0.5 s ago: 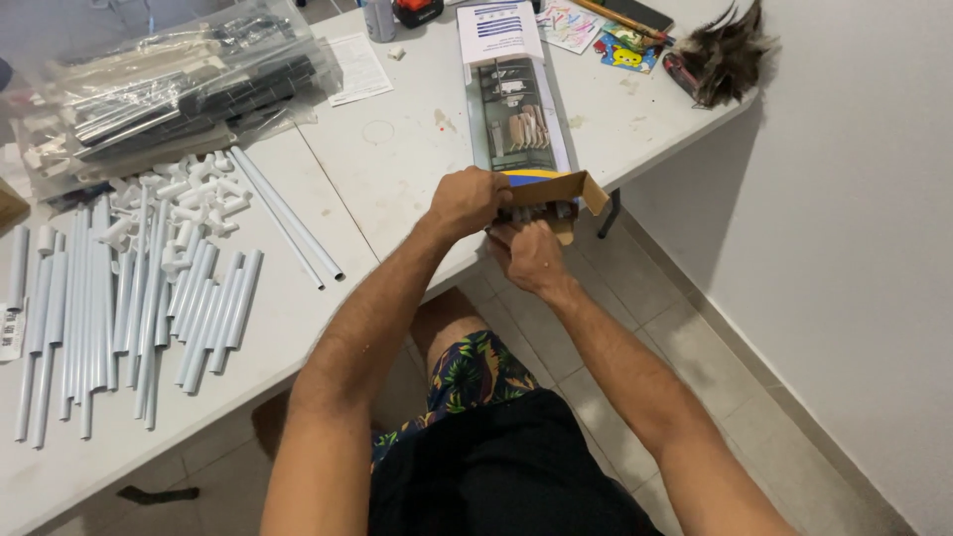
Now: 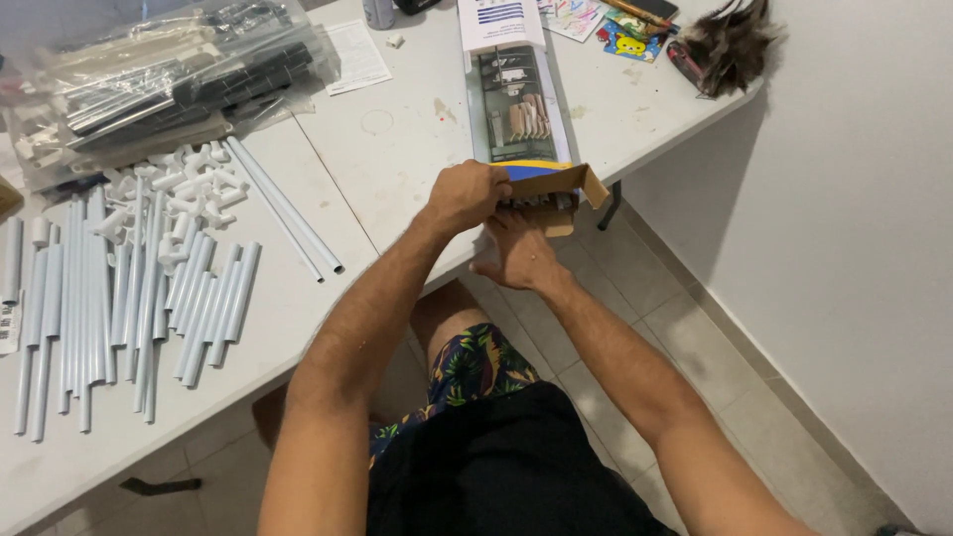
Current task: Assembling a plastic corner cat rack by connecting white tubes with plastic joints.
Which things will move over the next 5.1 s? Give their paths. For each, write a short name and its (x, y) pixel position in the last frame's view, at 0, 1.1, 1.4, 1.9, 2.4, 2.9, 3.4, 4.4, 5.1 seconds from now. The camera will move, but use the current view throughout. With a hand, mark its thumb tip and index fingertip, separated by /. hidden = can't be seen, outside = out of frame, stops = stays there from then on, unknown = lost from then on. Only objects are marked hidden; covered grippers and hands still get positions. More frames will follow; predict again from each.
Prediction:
blue and white corner coat rack box: (514, 101) (471, 116) (426, 169) stops
bundle of long white tubes: (283, 208) (283, 208) (283, 208) (278, 199) (297, 204) (311, 188) (228, 188) (298, 202) (289, 197)
left hand: (508, 190)/(503, 191) (488, 207)/(489, 196) (345, 284)/(338, 271) (150, 340)/(128, 330) (160, 313)/(146, 307) (129, 320)/(141, 311) (230, 229)/(225, 220) (107, 358)/(78, 351) (123, 383)/(119, 376)
right hand: (468, 262)/(479, 215) (504, 245)/(523, 214) (454, 266)/(464, 257) (303, 253)/(316, 230) (322, 253)/(345, 249) (325, 250)/(331, 250) (243, 277)/(241, 270) (307, 271)/(306, 263) (299, 280)/(298, 270)

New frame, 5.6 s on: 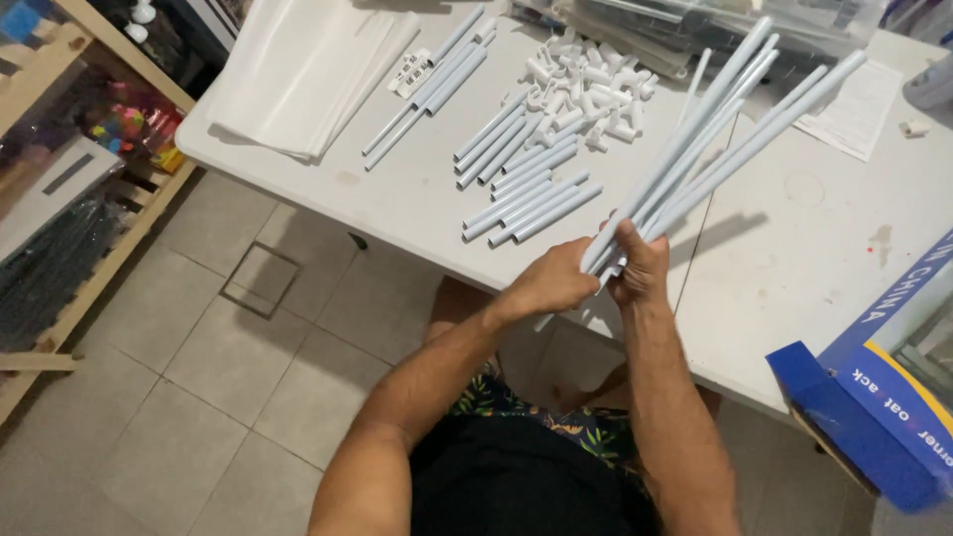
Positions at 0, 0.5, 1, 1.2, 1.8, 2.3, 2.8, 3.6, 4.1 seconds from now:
bundle of long white tubes: (688, 171) (669, 194) (668, 191) (668, 197) (726, 152) (739, 130) (736, 90) (673, 99) (651, 105)
left hand: (598, 289)/(603, 267) (446, 137)/(435, 114) (405, 140)/(402, 136) (407, 132)/(406, 128) (609, 255)/(617, 233) (640, 223)/(657, 203) (751, 161)/(746, 114) (699, 173)/(706, 149) (689, 157)/(699, 135)
right hand: (618, 214)/(618, 211) (621, 235)/(627, 219) (611, 234)/(617, 220) (611, 236)/(618, 225) (629, 223)/(650, 206) (640, 196)/(684, 167) (643, 177)/(667, 148) (620, 221)/(642, 204) (606, 251)/(626, 225)

